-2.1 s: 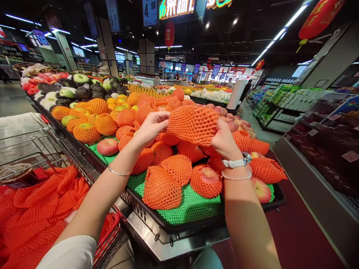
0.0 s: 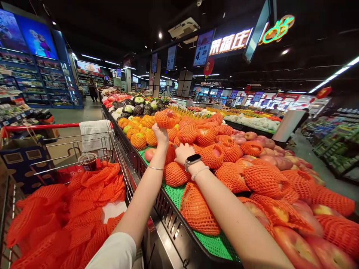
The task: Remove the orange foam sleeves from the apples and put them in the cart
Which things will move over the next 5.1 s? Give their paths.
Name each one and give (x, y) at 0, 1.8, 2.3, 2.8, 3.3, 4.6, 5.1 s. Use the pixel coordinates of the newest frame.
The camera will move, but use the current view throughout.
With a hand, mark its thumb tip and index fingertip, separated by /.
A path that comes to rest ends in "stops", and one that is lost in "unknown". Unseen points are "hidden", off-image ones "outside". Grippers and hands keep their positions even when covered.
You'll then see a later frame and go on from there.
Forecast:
orange foam net sleeve: (166, 119) hidden (215, 147) (219, 150) (224, 151) (213, 138) (226, 145)
yellow-green apple: hidden (240, 158) (226, 148) (228, 153) (235, 153) (231, 137) (231, 146)
right hand: (175, 157)/(174, 148) (242, 144)/(230, 149) (222, 154)/(231, 152) (240, 149)/(244, 153) (240, 149)/(254, 142) (218, 153)/(222, 154) (251, 147)/(251, 146)

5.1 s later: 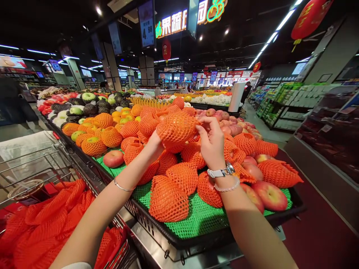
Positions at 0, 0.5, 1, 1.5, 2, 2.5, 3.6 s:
orange foam net sleeve: (177, 129) (179, 127) (181, 133) (215, 119) (186, 143) (186, 146) (189, 123)
yellow-green apple: (178, 129) (177, 127) (182, 133) (214, 121) (186, 143) (186, 146) (189, 123)
left hand: (172, 132)/(172, 127) (179, 133)/(175, 124) (186, 145)/(179, 137) (173, 136)/(175, 123) (194, 158)/(184, 125) (195, 165)/(186, 128) (155, 121)/(178, 116)
right hand: (198, 125)/(198, 125) (204, 123)/(203, 123) (201, 123)/(195, 119) (225, 114)/(223, 110) (191, 127)/(190, 116) (189, 130)/(185, 132) (181, 136)/(195, 109)

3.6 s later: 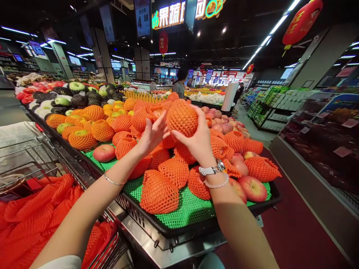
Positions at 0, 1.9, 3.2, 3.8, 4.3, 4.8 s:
orange foam net sleeve: (182, 119) (190, 134) hidden hidden hidden hidden
orange foam net sleeve: hidden (54, 208) (180, 121) (180, 119) (185, 128) (175, 120)
left hand: (148, 114)/(172, 111) (79, 197)/(75, 193) (176, 111)/(180, 101) (163, 110)/(163, 113) (188, 138)/(186, 136) (180, 127)/(179, 115)
right hand: (175, 132)/(189, 105) (178, 134)/(176, 133) (192, 128)/(194, 122) (177, 129)/(184, 113) (174, 138)/(179, 116) (194, 122)/(190, 119)

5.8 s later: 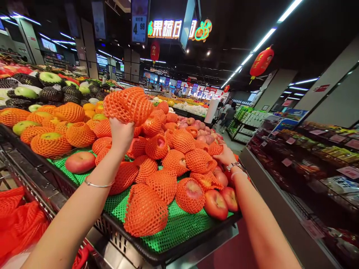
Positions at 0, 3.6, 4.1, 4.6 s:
orange foam net sleeve: (128, 106) (165, 140) (164, 141) (169, 145)
red apple: hidden (193, 136) (187, 138) (176, 145)
left hand: (136, 115)/(132, 104) (162, 150)/(166, 145) (169, 154)/(170, 143) (173, 161)/(171, 148)
right hand: (212, 155)/(218, 145) (206, 126)/(194, 123) (186, 136)/(185, 130) (183, 140)/(183, 138)

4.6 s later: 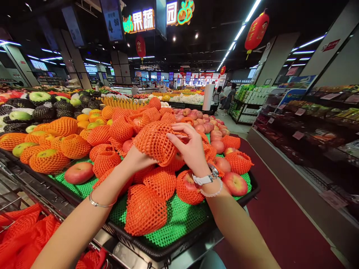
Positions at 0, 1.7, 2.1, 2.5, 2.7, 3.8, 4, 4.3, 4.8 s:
orange foam net sleeve: (156, 142) (157, 135) (151, 134) (180, 122) (163, 130) (170, 146) (171, 146) (170, 146) (174, 145)
red apple: (164, 140) (162, 135) (152, 134) (180, 123) (163, 131) (170, 146) (171, 146) (170, 146) (174, 145)
right hand: (167, 134)/(168, 133) (175, 129)/(185, 115) (161, 144)/(161, 125) (179, 126)/(187, 114) (160, 140)/(172, 119) (182, 134)/(176, 130) (186, 134)/(175, 121) (183, 133)/(173, 130) (187, 134)/(177, 121)

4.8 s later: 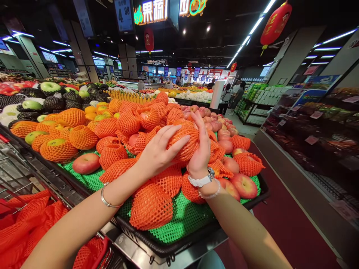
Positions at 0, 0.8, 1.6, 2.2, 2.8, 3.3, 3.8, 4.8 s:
orange foam net sleeve: (183, 141) (181, 144) (176, 140) (177, 140) (174, 149) (174, 148) (176, 150) (178, 151)
red apple: (183, 141) (181, 144) (176, 140) (177, 140) (174, 149) (174, 148) (176, 150) (178, 151)
left hand: (180, 153)/(190, 138) (181, 153)/(188, 137) (175, 151)/(182, 127) (179, 159)/(179, 127) (170, 149)/(180, 137) (168, 150)/(173, 130) (168, 145)/(182, 133) (175, 146)/(186, 129)
right hand: (199, 130)/(189, 116) (196, 127)/(187, 112) (183, 126)/(178, 116) (185, 127)/(172, 125) (179, 137)/(173, 133) (177, 139)/(169, 133) (173, 142)/(167, 131) (176, 140)/(170, 131)

